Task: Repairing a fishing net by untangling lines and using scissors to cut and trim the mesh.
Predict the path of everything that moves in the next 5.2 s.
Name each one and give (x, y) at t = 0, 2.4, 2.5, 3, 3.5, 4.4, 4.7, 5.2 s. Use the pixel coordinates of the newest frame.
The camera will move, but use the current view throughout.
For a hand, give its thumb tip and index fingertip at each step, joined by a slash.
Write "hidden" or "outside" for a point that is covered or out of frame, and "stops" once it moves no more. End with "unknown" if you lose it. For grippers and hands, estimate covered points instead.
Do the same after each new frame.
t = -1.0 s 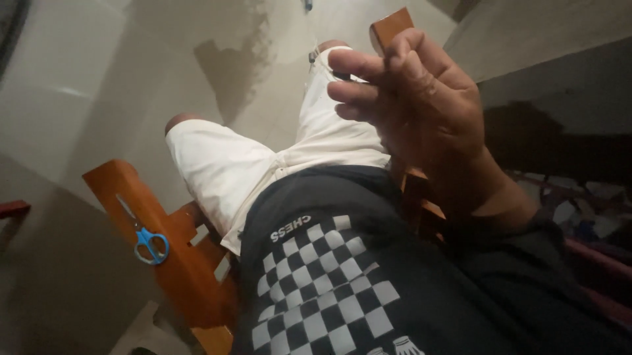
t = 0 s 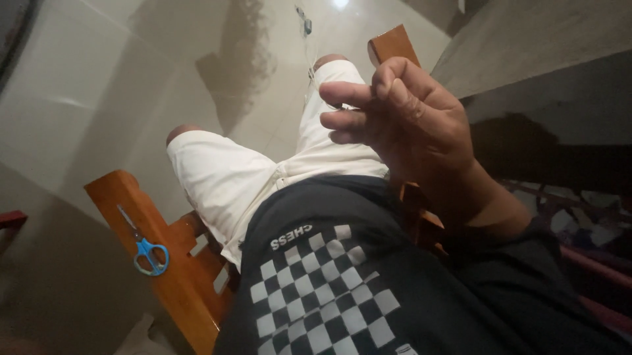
blue netting needle: hidden hidden hidden hidden (200, 179) (198, 155) (194, 156) (184, 150)
clear fishing net with small weights: (310, 64) (305, 76) (305, 78) (299, 84) (266, 107) (235, 94) (227, 94) (223, 93)
right hand: (392, 93)/(379, 101) (347, 95)/(339, 101) (344, 98)/(336, 104) (292, 109)/(292, 75) (277, 112)/(270, 112) (288, 81)/(254, 93) (265, 110)/(252, 113) (284, 105)/(272, 110)

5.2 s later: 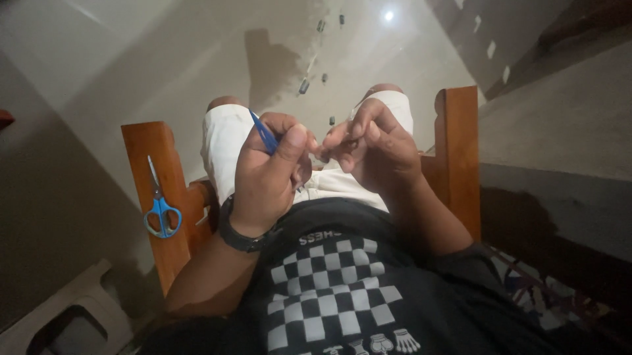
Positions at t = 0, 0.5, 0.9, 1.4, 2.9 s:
blue netting needle: (267, 136) (282, 132) (333, 143) (351, 143) (222, 259)
clear fishing net with small weights: (325, 96) (332, 100) (355, 99) (368, 98) (352, 102)
left hand: (296, 129)/(301, 136) (304, 126)/(308, 129) (331, 156)/(338, 132) (360, 157)/(354, 134) (218, 314)/(227, 307)
right hand: (373, 127)/(362, 128) (387, 128)/(379, 130) (405, 138)/(395, 140) (397, 139)/(391, 142) (371, 126)/(364, 124)

